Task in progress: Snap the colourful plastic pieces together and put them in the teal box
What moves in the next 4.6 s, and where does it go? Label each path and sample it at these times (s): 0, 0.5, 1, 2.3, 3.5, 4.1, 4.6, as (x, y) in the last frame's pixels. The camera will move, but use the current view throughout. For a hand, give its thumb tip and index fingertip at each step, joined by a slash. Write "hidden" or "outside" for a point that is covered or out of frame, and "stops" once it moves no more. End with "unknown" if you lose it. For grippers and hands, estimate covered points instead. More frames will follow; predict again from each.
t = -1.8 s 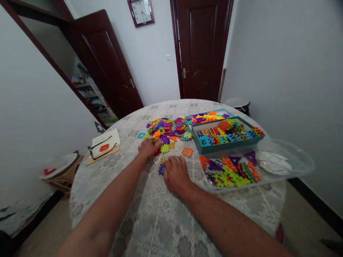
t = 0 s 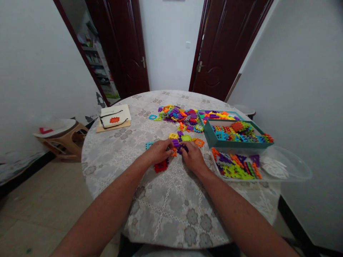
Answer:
red toothed square piece: (161, 166) (159, 169) (162, 163) (165, 159) hidden hidden hidden
light blue toothed square piece: (149, 146) (153, 148) (157, 150) hidden (160, 149) (171, 147) (172, 145)
purple toothed square piece: (181, 148) (183, 148) (170, 157) (178, 152) (176, 152) (174, 152) (177, 148)
grey toothed square piece: hidden (162, 155) (164, 151) (167, 147) (167, 147) hidden hidden
purple ridged piece: (175, 143) (180, 137) stops
left hand: (172, 152)/(173, 149) (162, 168)/(168, 145) (162, 161)/(165, 146) (164, 168)/(166, 158) (159, 152)/(160, 146) (169, 151)/(170, 152) (166, 147)/(169, 141)
right hand: (183, 150)/(179, 143) (185, 147)/(183, 142) (175, 157)/(169, 153) (181, 155)/(177, 152) (176, 155)/(175, 149) (177, 156)/(173, 150) (179, 154)/(175, 145)

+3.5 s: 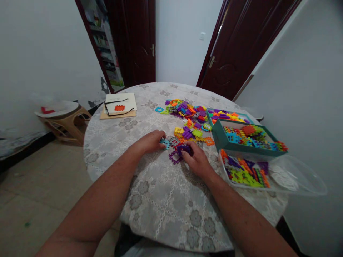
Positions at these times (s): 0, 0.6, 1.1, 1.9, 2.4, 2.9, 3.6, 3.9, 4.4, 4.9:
light blue toothed square piece: (166, 143) (179, 143) (180, 142) hidden hidden hidden hidden hidden hidden hidden
purple toothed square piece: (184, 149) (183, 149) (186, 145) (244, 125) (244, 129) stops
purple toothed open frame: (175, 156) (175, 156) (175, 156) (175, 156) (175, 156) (175, 156) (175, 156) (175, 156) (174, 146) (173, 146)
grey toothed square piece: (174, 142) hidden hidden (176, 144) (177, 144) (177, 144) (182, 145) (186, 146) (184, 145) (176, 149)
left hand: (164, 147)/(166, 140) (176, 148)/(177, 148) (173, 142)/(175, 136) (172, 147)/(176, 143) (174, 147)/(176, 143) (174, 148)/(178, 143) (177, 150)/(184, 142) (174, 167)/(178, 150) (171, 147)/(171, 149) (172, 152)/(175, 150)
right hand: (183, 152)/(182, 146) (185, 154)/(181, 146) (187, 152)/(184, 142) (245, 126)/(248, 121) (249, 125)/(253, 121) (195, 148)/(192, 144) (189, 146)/(186, 141) (195, 142)/(194, 140) (191, 145)/(189, 142) (179, 151)/(178, 148)

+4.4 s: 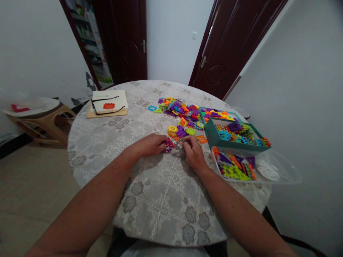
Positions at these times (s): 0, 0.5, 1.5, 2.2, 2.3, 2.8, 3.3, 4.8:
purple toothed open frame: (168, 146) (167, 145) (167, 148) (160, 132) (161, 133) (160, 133) (160, 133) (164, 139)
grey toothed square piece: (178, 144) (170, 148) (169, 150) (162, 132) (164, 133) (168, 135) (164, 131) (166, 141)
small red toothed piece: hidden hidden (172, 143) (167, 145) (167, 146) (172, 144) (189, 144) hidden
left hand: (165, 146)/(165, 149) (167, 151)/(169, 150) (166, 151)/(169, 151) (163, 135)/(161, 134) (166, 136)/(164, 135) (170, 138)/(168, 136) (166, 135)/(163, 133) (164, 141)/(166, 141)
right hand: (185, 143)/(183, 141) (174, 150)/(173, 147) (186, 147)/(184, 144) (171, 150)/(169, 146) (170, 151)/(170, 147) (172, 150)/(170, 142) (188, 148)/(183, 140) (189, 140)/(189, 136)

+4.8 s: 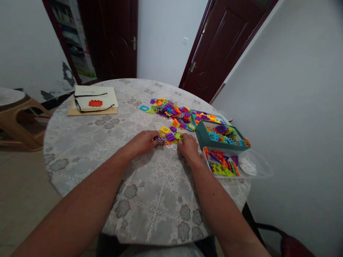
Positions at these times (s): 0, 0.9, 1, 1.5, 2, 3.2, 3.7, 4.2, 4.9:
lime green toothed piece: (178, 136) (165, 140) (162, 141) (161, 140) (164, 141) (163, 142) (167, 141) (182, 149) (237, 154)
purple toothed open frame: (158, 141) (162, 144) (161, 145) (160, 144) (161, 143) (161, 144) (165, 144) (182, 153) (238, 159)
grey toothed square piece: (160, 142) hidden hidden hidden hidden (162, 146) (167, 146) (181, 157) hidden
purple ridged piece: (170, 137) (170, 137) (170, 137) (172, 138) (175, 128) (216, 112) hidden hidden hidden
left hand: (158, 142)/(159, 142) (158, 146)/(166, 136) (158, 146)/(165, 140) (159, 146)/(158, 146) (159, 147)/(160, 147) (160, 146)/(160, 147) (164, 145)/(161, 146) (173, 158)/(174, 154) (169, 147)/(167, 147)
right hand: (181, 141)/(181, 137) (170, 146)/(167, 146) (169, 148)/(165, 148) (170, 141)/(170, 133) (175, 131)/(175, 126) (210, 111)/(212, 112) (196, 131)/(192, 126) (188, 159)/(189, 159) (237, 159)/(237, 160)

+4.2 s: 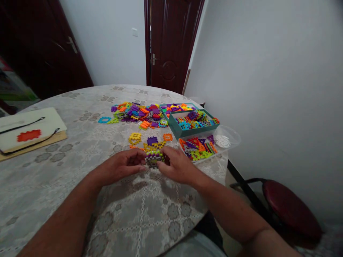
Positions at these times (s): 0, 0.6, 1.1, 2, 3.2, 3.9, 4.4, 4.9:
lime green toothed piece: (153, 153) (209, 136) (212, 120) (190, 115) hidden hidden hidden hidden
purple toothed open frame: (153, 157) (211, 140) hidden hidden hidden hidden hidden hidden
yellow toothed triangle pieces: (156, 146) (156, 146) (156, 146) (156, 146) (156, 146) (149, 148) (147, 150) (146, 150)
left hand: (145, 167)/(147, 160) (140, 156)/(139, 156) (139, 156)/(139, 155) (139, 156)/(138, 156) (137, 154)/(137, 155) (131, 152)/(132, 147) (134, 157)/(135, 153) (137, 157)/(136, 153)
right hand: (160, 162)/(162, 160) (209, 140)/(210, 142) (210, 124)/(210, 125) (195, 112)/(194, 110) (204, 122)/(200, 119) (157, 149)/(156, 141) (150, 147)/(150, 143) (148, 155)/(149, 152)

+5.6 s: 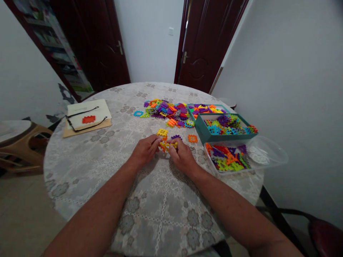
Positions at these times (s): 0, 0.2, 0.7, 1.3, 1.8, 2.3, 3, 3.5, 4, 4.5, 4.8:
yellow toothed triangle pieces: (168, 146) (168, 146) (177, 145) (239, 141) (229, 148) hidden hidden hidden hidden hidden hidden
grey toothed triangle piece: hidden hidden hidden (189, 149) (189, 149) (182, 151) (218, 145) hidden hidden hidden hidden
orange toothed triangle piece: (163, 145) (164, 145) (180, 142) (242, 141) hidden hidden hidden hidden hidden hidden hidden
left hand: (161, 140)/(161, 146) (164, 141)/(162, 147) (166, 145)/(166, 147) (169, 152)/(168, 152) (169, 152)/(168, 152) (150, 137)/(152, 135) (157, 145)/(160, 144) (157, 145)/(160, 145) (158, 146)/(160, 145) (157, 145)/(159, 141) (156, 144)/(160, 139)
right hand: (172, 146)/(169, 144) (168, 148)/(169, 147) (176, 145)/(176, 145) (238, 144)/(238, 142) (222, 146)/(221, 141) (187, 154)/(186, 149) (221, 149)/(220, 140) (229, 151)/(228, 147) (171, 181)/(166, 173) (169, 162)/(167, 154) (169, 162)/(166, 155)

